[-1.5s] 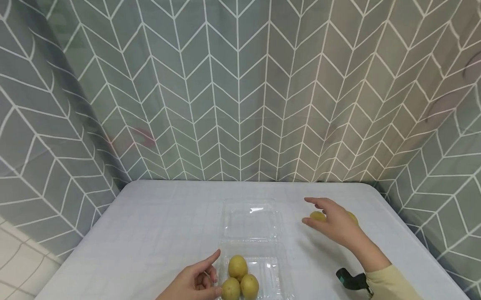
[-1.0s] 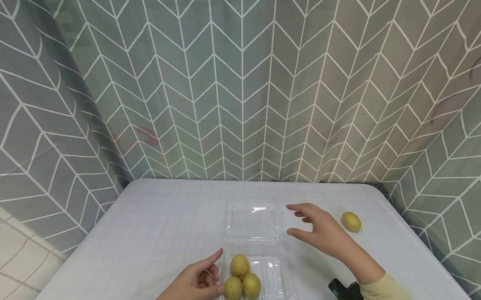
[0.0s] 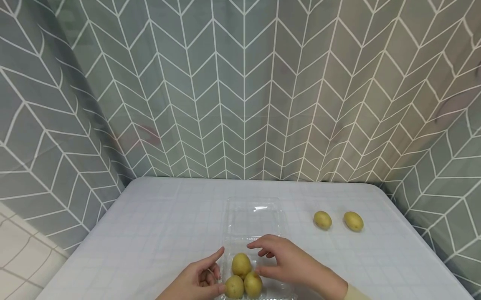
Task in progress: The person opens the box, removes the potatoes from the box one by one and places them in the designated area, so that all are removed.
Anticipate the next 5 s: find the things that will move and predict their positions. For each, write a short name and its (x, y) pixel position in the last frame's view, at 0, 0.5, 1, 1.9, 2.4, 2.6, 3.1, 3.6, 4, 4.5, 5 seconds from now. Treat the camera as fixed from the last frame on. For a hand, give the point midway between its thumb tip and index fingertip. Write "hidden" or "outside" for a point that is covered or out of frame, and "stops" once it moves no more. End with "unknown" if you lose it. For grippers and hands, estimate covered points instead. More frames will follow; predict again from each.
yellow potato: (241, 265) (241, 265) (240, 265) (240, 261) (248, 255) (253, 252) (269, 249) (288, 245) (308, 244) (327, 244) (346, 246)
right hand: (250, 262) (238, 266) (233, 268) (233, 265) (242, 258) (247, 256) (265, 253) (286, 248) (304, 246) (326, 247) (346, 248)

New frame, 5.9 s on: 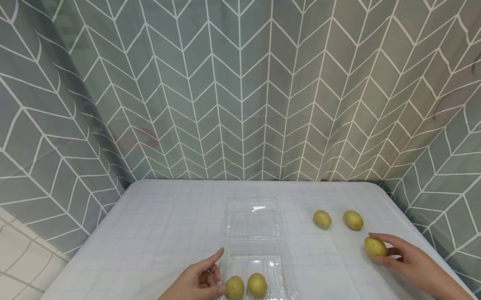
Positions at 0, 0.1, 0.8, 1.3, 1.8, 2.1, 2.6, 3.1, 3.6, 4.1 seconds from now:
yellow potato: (375, 247) (377, 248) (390, 249) stops
right hand: (374, 249) (376, 249) (389, 252) (390, 252) (391, 250) (394, 252) (398, 241) (373, 228) (334, 226) (298, 236)

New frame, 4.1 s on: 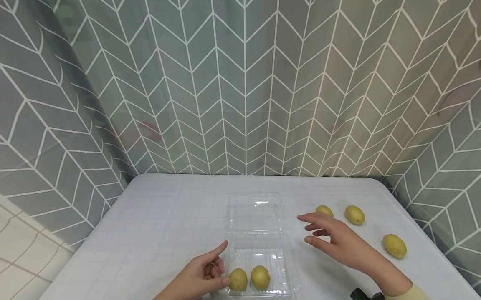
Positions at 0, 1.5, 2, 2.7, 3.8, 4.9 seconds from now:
yellow potato: (260, 277) (260, 277) (260, 278) (255, 271) (270, 248) (312, 240)
right hand: (302, 231) (257, 266) (255, 285) (248, 278) (266, 255) (309, 246)

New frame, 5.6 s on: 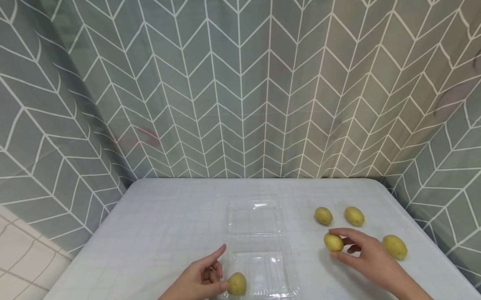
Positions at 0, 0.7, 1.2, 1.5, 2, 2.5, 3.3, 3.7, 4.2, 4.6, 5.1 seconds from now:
yellow potato: (334, 242) (343, 243) (348, 245) (351, 247) (352, 249) (350, 251) stops
right hand: (331, 246) (342, 247) (345, 248) (349, 250) (351, 252) (349, 255) (350, 251) (348, 247) (343, 238) (317, 230) (283, 235)

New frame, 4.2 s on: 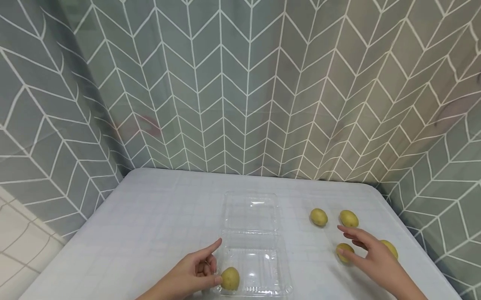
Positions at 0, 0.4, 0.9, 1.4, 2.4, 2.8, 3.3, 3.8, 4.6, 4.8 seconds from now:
yellow potato: (230, 278) (230, 278) (230, 278) (230, 278) (230, 278) (230, 278) (230, 279) (231, 274) (242, 253) (247, 250)
right hand: (339, 240) (315, 231) (281, 234) (256, 246) (232, 273) (228, 280) (226, 285) (225, 280) (238, 259) (243, 254)

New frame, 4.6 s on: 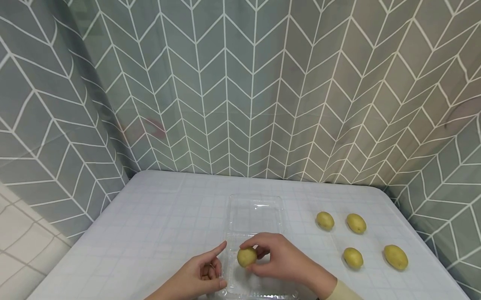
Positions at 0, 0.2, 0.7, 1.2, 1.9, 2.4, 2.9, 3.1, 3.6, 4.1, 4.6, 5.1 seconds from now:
yellow potato: (247, 257) (252, 253) (266, 246) (281, 242) (302, 244) (308, 249) (309, 255) stops
right hand: (242, 262) (247, 258) (262, 250) (278, 245) (299, 246) (306, 250) (307, 255) stops

